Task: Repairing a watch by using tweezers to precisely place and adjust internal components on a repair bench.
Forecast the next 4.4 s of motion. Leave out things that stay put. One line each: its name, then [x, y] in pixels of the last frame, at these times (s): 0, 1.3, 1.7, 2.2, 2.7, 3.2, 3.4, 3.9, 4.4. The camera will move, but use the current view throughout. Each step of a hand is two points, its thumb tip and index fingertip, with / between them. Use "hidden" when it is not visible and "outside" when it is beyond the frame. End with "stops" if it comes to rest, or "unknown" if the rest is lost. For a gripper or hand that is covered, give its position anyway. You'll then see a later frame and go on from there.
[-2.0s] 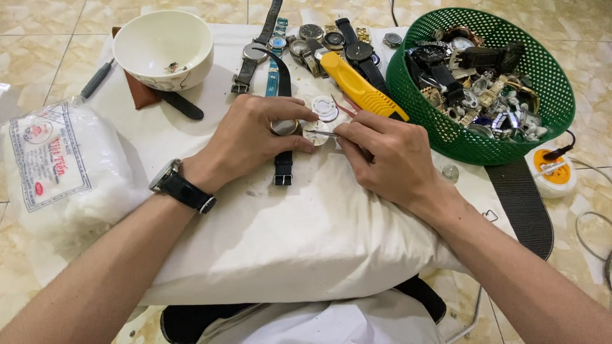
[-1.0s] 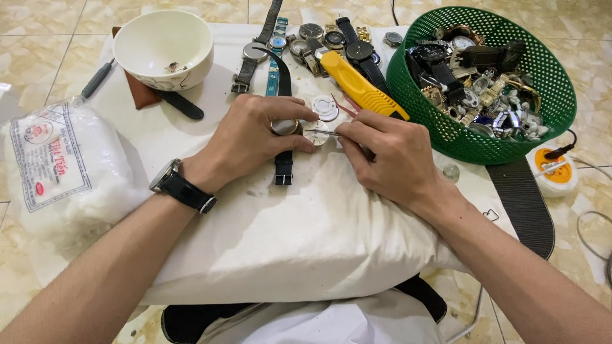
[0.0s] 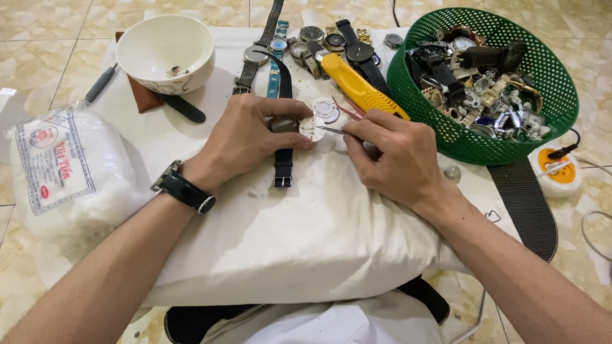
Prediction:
steel tweezers: [342, 134] [343, 132] [365, 112] [356, 114] [351, 119] [348, 126] [348, 125] [349, 121] [346, 110]
left hand: [312, 142]/[313, 112] [313, 143]/[314, 113] [317, 143]/[316, 111] [321, 143]/[317, 111] [316, 139]/[317, 111] [315, 139]/[319, 97] [312, 139]/[320, 94] [312, 136]/[321, 102] [312, 136]/[319, 97]
right hand: [350, 132]/[343, 130] [349, 132]/[341, 131] [354, 127]/[352, 123] [343, 131]/[334, 124] [338, 133]/[326, 116] [331, 134]/[319, 113] [330, 136]/[319, 114] [335, 134]/[323, 113] [335, 127]/[340, 113]

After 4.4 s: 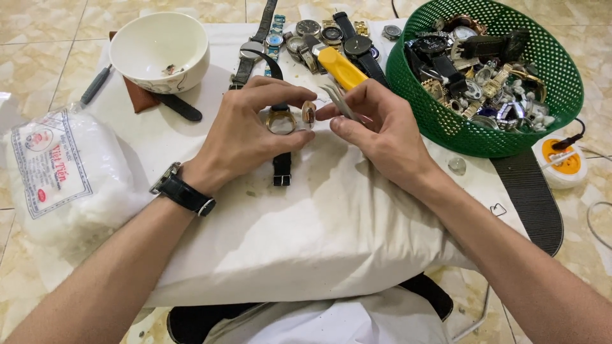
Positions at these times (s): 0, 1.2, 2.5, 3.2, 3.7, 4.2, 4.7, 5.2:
steel tweezers: [342, 105] [340, 107] [345, 136] [344, 137] [344, 134] stops
left hand: [307, 133]/[314, 92] [311, 141]/[311, 108] [317, 145]/[315, 114] [316, 145]/[314, 112] stops
right hand: [331, 122]/[336, 108] [329, 126]/[339, 110] [348, 136]/[343, 137] [348, 138]/[343, 136] [346, 134]/[346, 135] [349, 133]/[347, 136] stops

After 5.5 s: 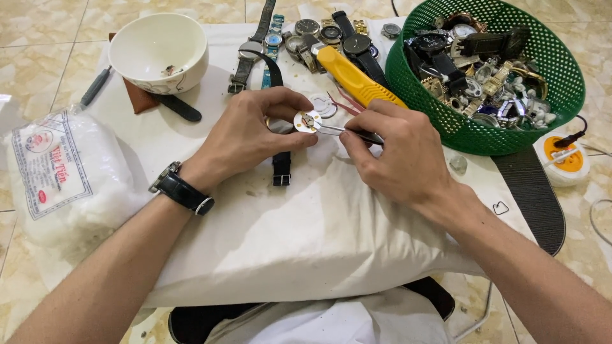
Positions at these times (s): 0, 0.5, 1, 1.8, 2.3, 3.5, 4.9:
steel tweezers: [344, 132] [345, 132] [337, 131] [336, 129] [336, 127] [333, 127] [329, 128]
right hand: [350, 132]/[345, 133] [347, 131]/[345, 133] [341, 131]/[340, 130] [339, 128]/[340, 126] [340, 128]/[340, 125] [337, 125]/[338, 126] [338, 133]/[343, 133]

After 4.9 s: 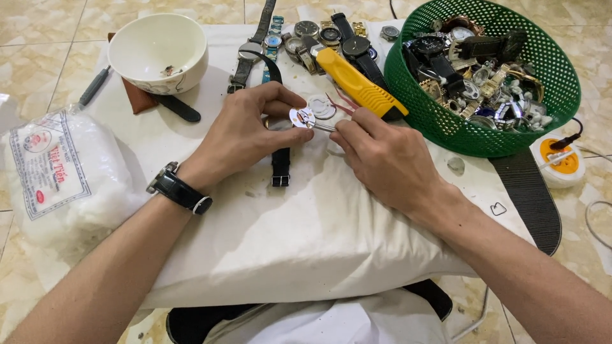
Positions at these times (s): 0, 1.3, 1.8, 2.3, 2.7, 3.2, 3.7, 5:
steel tweezers: [328, 129] [326, 127] [325, 126] [326, 126] [325, 128] [326, 126] [326, 126] [334, 152]
left hand: [310, 137]/[305, 107] [305, 133]/[303, 105] [307, 132]/[307, 104] [307, 133]/[308, 106] [307, 134]/[307, 106] [308, 134]/[308, 104] [306, 133]/[306, 105] [305, 126]/[302, 92]
right hand: [338, 134]/[343, 134] [334, 133]/[340, 137] [334, 133]/[340, 136] [334, 133]/[339, 133] [332, 133]/[339, 132] [334, 130]/[340, 136] [335, 133]/[338, 133] [354, 114]/[357, 113]

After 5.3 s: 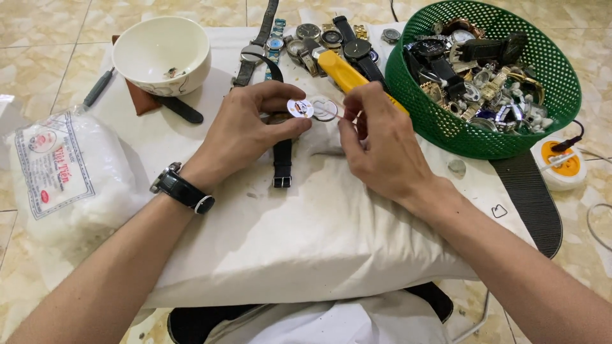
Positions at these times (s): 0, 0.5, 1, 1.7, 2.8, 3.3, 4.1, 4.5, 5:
red curved tweezers: [344, 115] [339, 111] [331, 116] [330, 116] [325, 122] stops
right hand: [342, 122]/[345, 105] [337, 115]/[331, 105] [330, 121]/[326, 113] [333, 121]/[326, 114] [330, 125]/[324, 121] [332, 124]/[325, 120] [330, 124]/[325, 122] [329, 123]/[323, 122] [328, 124]/[325, 127]

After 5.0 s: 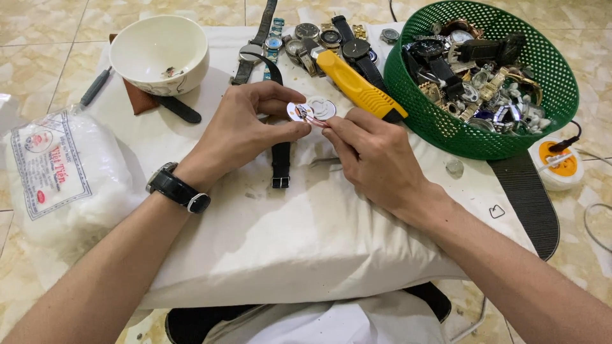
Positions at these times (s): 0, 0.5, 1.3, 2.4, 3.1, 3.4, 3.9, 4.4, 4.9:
red curved tweezers: [320, 122] [320, 121] [327, 135] [318, 100] [340, 81] [333, 109] [338, 109] [333, 104] [348, 121]
left hand: [313, 133]/[306, 100] [312, 133]/[309, 101] [309, 123]/[299, 87] [297, 129]/[298, 102] [308, 121]/[297, 92] [309, 125]/[302, 97] [312, 131]/[308, 102] [313, 131]/[310, 107] [305, 118]/[298, 89]
right hand: [327, 124]/[324, 127] [329, 124]/[328, 132] [335, 134]/[339, 137] [285, 116]/[322, 129] [323, 87]/[344, 106] [331, 111]/[329, 110] [328, 115]/[326, 116] [330, 112]/[331, 108] [341, 134]/[339, 110]

